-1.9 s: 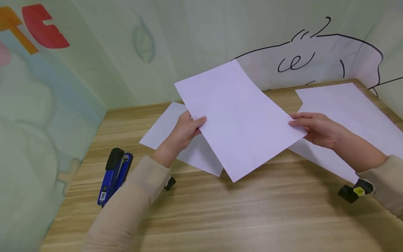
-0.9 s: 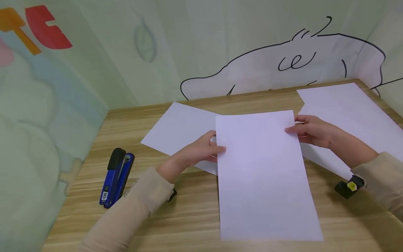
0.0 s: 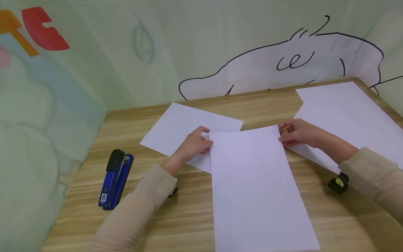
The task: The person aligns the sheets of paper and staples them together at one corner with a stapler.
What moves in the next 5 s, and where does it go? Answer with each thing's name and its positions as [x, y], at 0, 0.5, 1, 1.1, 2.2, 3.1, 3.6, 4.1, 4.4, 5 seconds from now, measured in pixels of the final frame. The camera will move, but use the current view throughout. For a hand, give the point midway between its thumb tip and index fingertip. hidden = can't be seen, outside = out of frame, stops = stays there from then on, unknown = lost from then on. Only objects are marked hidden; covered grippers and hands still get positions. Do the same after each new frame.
white paper sheet: [188, 134] [188, 134] [188, 134] [188, 134] [197, 135] [199, 134] [196, 131] [189, 114] [186, 97] [177, 77]
left hand: [204, 137] [182, 131] [154, 125] [154, 126] [151, 131] [151, 130] [147, 127] [134, 116] [128, 99] [143, 96]
right hand: [268, 135] [269, 128] [253, 119] [246, 119] [223, 123] [223, 125] [222, 123] [221, 116] [222, 111] [219, 104]

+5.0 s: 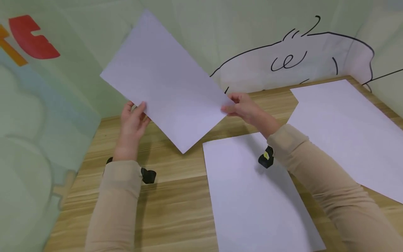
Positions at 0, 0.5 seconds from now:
white paper sheet: [167, 84] [175, 89]
left hand: [137, 102] [149, 101]

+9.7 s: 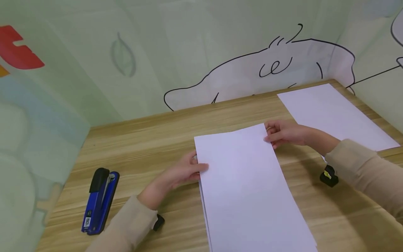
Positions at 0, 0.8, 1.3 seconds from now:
left hand: [201, 159] [191, 152] [187, 152]
right hand: [256, 137] [252, 146] [260, 138]

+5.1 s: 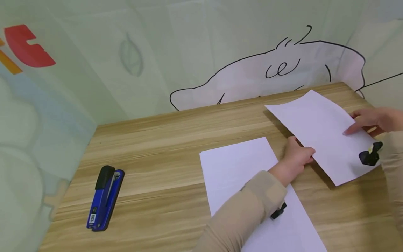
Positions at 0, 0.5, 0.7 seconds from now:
white paper sheet: [321, 132] [312, 132] [306, 133]

